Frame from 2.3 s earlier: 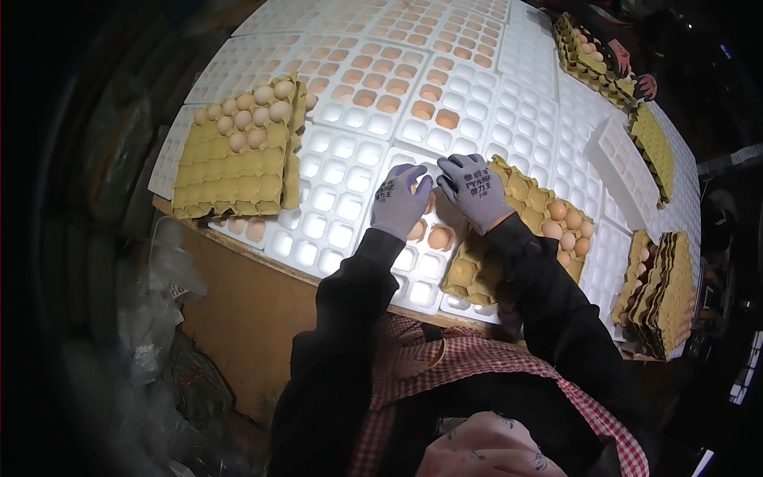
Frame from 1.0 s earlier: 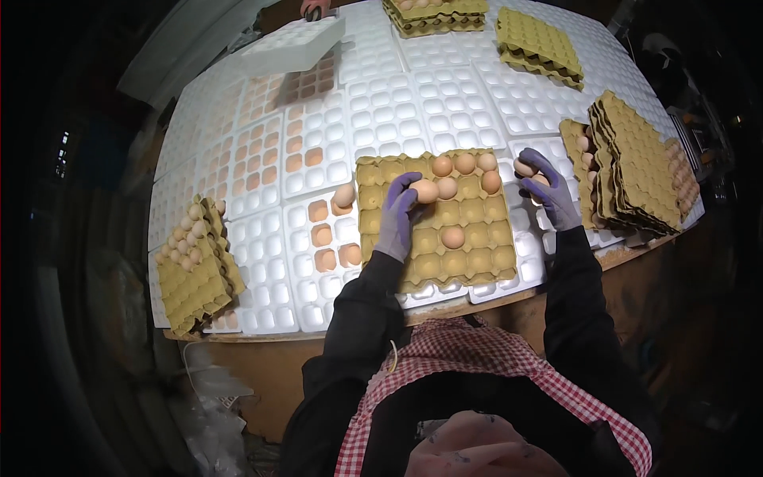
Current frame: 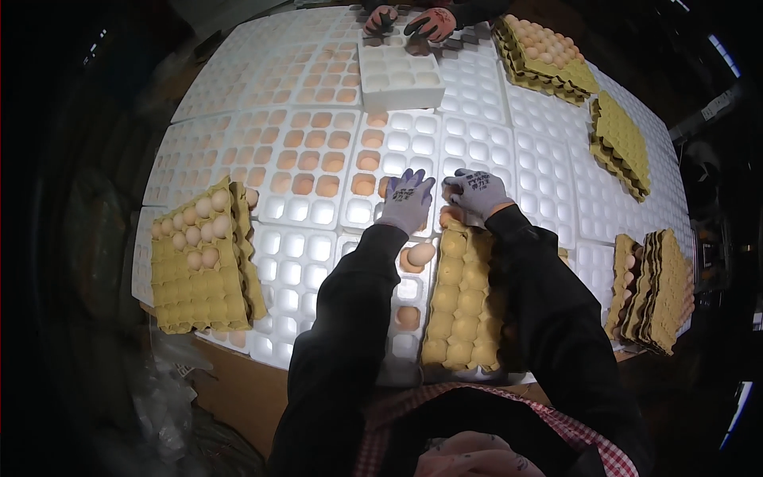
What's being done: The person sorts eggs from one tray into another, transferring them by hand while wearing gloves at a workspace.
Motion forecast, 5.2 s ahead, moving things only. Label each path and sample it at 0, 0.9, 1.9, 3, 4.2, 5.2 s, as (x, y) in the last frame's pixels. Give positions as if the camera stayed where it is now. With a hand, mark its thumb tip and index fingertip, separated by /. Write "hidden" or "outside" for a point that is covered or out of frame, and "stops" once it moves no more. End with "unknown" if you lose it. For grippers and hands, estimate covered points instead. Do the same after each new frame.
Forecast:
yellow pulp egg tray: (483, 298) (483, 298) (483, 298) (703, 278) (676, 292) (676, 292)
yellow pulp egg tray: (198, 262) (198, 262) (198, 262) (198, 262) (204, 260) (486, 299)
left hand: (430, 195)/(430, 177) (519, 265)/(534, 237) (491, 202)/(483, 197) (438, 355)/(436, 314) (160, 266)/(177, 258) (307, 207)/(285, 187)
right hand: (452, 191)/(448, 181) (541, 273)/(541, 249) (499, 192)/(498, 181) (680, 272)/(691, 268) (223, 238)/(233, 229) (552, 312)/(546, 302)

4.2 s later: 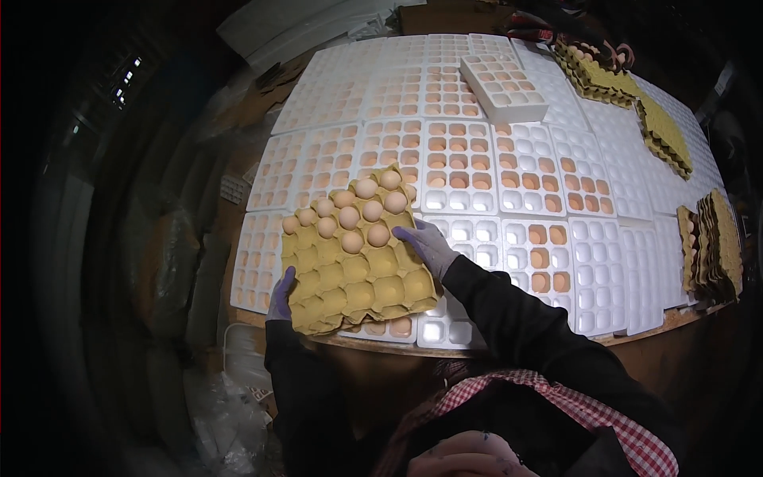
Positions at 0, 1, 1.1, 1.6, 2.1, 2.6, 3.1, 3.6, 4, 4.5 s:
yellow pulp egg tray: (354, 256) (599, 272) (596, 275) (605, 273) (612, 267) stops
brown egg: (408, 189) (408, 189) (380, 198) (489, 197) (612, 225) hidden hidden hidden hidden hidden
left hand: (291, 266)/(304, 262) (462, 202)/(438, 186) (410, 196)/(389, 183) (496, 213)/(493, 196) (615, 234)/(617, 221) (601, 225)/(604, 209) (488, 239)/(475, 220) (470, 187)/(460, 172) (569, 231)/(574, 202) (619, 235)/(617, 216)
right hand: (396, 226)/(394, 223) (648, 272)/(641, 269) (648, 274)/(640, 272) (650, 277)/(655, 258) (642, 282)/(640, 266) (632, 257)/(634, 239) (528, 236)/(523, 219) (523, 206)/(519, 193) (601, 234)/(592, 211) (649, 232)/(644, 209)

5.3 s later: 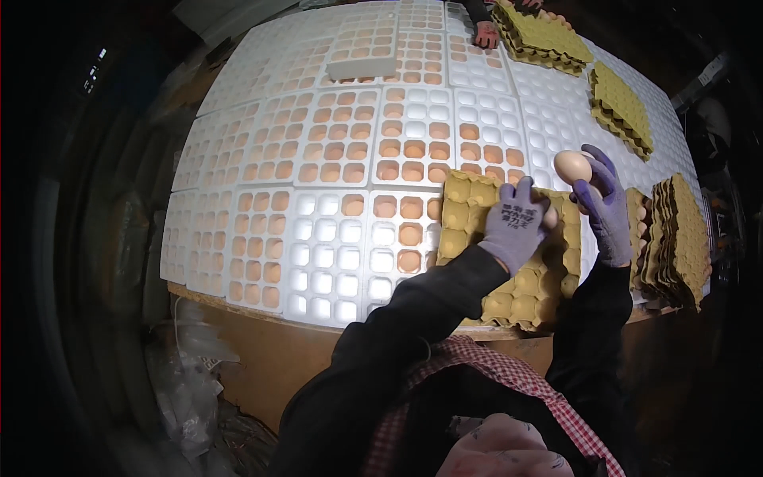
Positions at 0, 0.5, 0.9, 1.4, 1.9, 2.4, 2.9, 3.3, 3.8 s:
yellow pulp egg tray: (510, 248) (510, 248) (510, 248) (509, 248) (715, 227) (700, 226) stops
pair of brown eggs: (575, 168) (346, 200) hidden hidden hidden hidden hidden hidden hidden
brown egg: (548, 217) (323, 236) (281, 241) hidden hidden hidden hidden hidden hidden
pair of brown eggs: hidden hidden hidden hidden hidden hidden (496, 291) (518, 258) (396, 300)
pair of brown eggs: hidden hidden hidden hidden hidden hidden (573, 276) (548, 254) (470, 276)
left hand: (535, 230)/(535, 203) (340, 237)/(325, 222) (298, 228)/(286, 216) (310, 228)/(293, 213) (460, 252)/(448, 224) (515, 320)/(517, 308) (515, 301)/(515, 283) (519, 279)/(527, 260) (426, 311)/(409, 289)
right hand: (571, 180)/(572, 160) (347, 210)/(338, 197) (303, 213)/(300, 200) (513, 325)/(506, 288) (697, 211)/(711, 205) (536, 321)/(538, 305) (575, 283)/(568, 261) (539, 274)/(546, 248) (466, 301)/(470, 273)

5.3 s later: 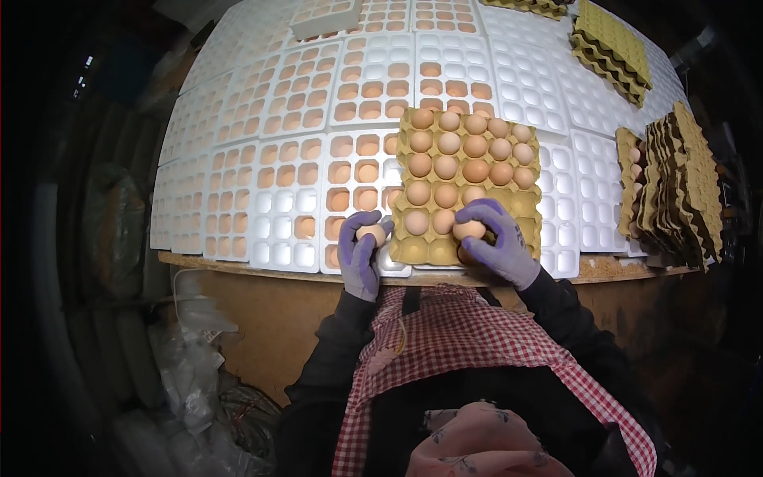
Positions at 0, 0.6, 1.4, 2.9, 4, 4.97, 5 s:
pair of brown eggs: hidden hidden hidden (563, 169) (346, 120) hidden hidden
left hand: (389, 238)/(384, 219) (419, 203)/(418, 176) (292, 260)/(282, 250) (474, 213)/(478, 185) (270, 254)/(258, 250) (380, 48)/(378, 37) (382, 53)/(379, 43)
right hand: (467, 241)/(461, 222) (490, 201)/(484, 169) (289, 212)/(284, 200) (557, 167)/(546, 148) (342, 137)/(348, 110) (463, 52)/(463, 45) (481, 68)/(483, 59)

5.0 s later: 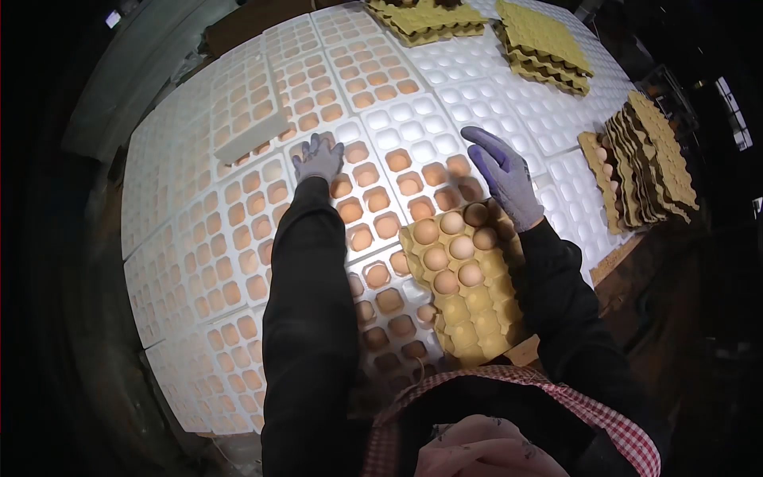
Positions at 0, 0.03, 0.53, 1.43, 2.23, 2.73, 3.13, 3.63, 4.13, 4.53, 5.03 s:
pair of brown eggs: hidden hidden (506, 252) (498, 165) hidden hidden hidden hidden hidden hidden hidden
pair of brown eggs: hidden hidden (446, 280) (471, 230) hidden hidden hidden hidden hidden hidden hidden
handful of brown eggs: hidden hidden hidden hidden hidden (463, 221) (463, 191) (458, 210) (436, 219) (398, 126) hidden
handful of brown eggs: hidden hidden hidden hidden hidden (536, 201) (538, 222) (522, 222) (503, 155) hidden hidden
left hand: (345, 136)/(337, 120) (349, 141)/(339, 126) (450, 288)/(443, 268) (480, 251)/(478, 223) (421, 97)/(413, 86) (514, 223)/(520, 202) (476, 187)/(475, 176) (471, 228)/(474, 217) (449, 243)/(441, 213) (415, 138)/(402, 124) (362, 116)/(353, 102)
right hand: (471, 143)/(462, 128) (497, 160)/(489, 142) (506, 264)/(501, 244) (490, 187)/(489, 161) (478, 117)/(469, 103) (549, 198)/(549, 188) (544, 234)/(535, 210) (522, 247)/(521, 221) (502, 156)/(497, 141) (490, 139)/(487, 120) (569, 249)/(566, 233)

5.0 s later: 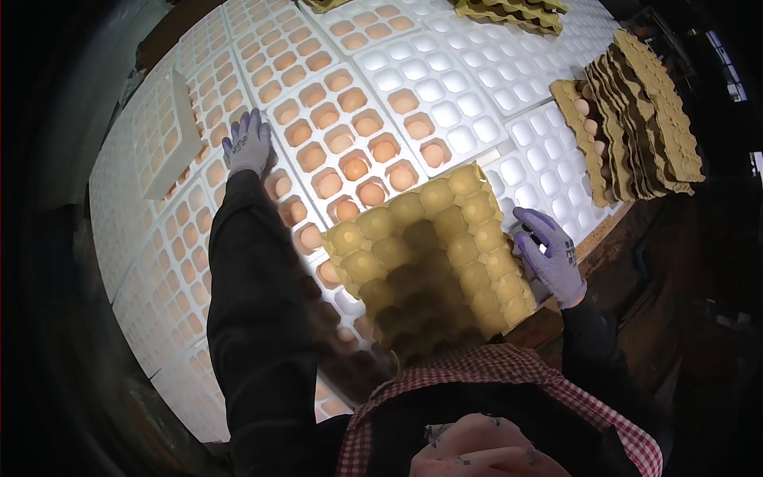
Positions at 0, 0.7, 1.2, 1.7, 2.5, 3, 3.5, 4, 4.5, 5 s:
yellow pulp egg tray: (427, 262) (664, 137) (692, 132) stops
pulp tray full of eggs: hidden hidden hidden (560, 407) (560, 407) (559, 407) (589, 431) (641, 321) (478, 232) (586, 259)
left hand: (266, 119)/(257, 106) (251, 330)/(234, 296) (625, 308)/(639, 285) (598, 380)/(597, 375) (591, 394)/(586, 394) (598, 393)/(592, 396) (619, 399)/(611, 410) (625, 307)/(623, 299) (393, 276)/(394, 251) (654, 115)/(615, 78)
right hand: (521, 237)/(518, 213) (732, 192)/(728, 165) (678, 213)/(689, 201) (539, 421)/(545, 420) (558, 404)/(558, 401) (562, 399)/(560, 396) (579, 435)/(577, 427) (647, 324)/(647, 305) (555, 221)/(540, 197) (715, 172)/(717, 152)

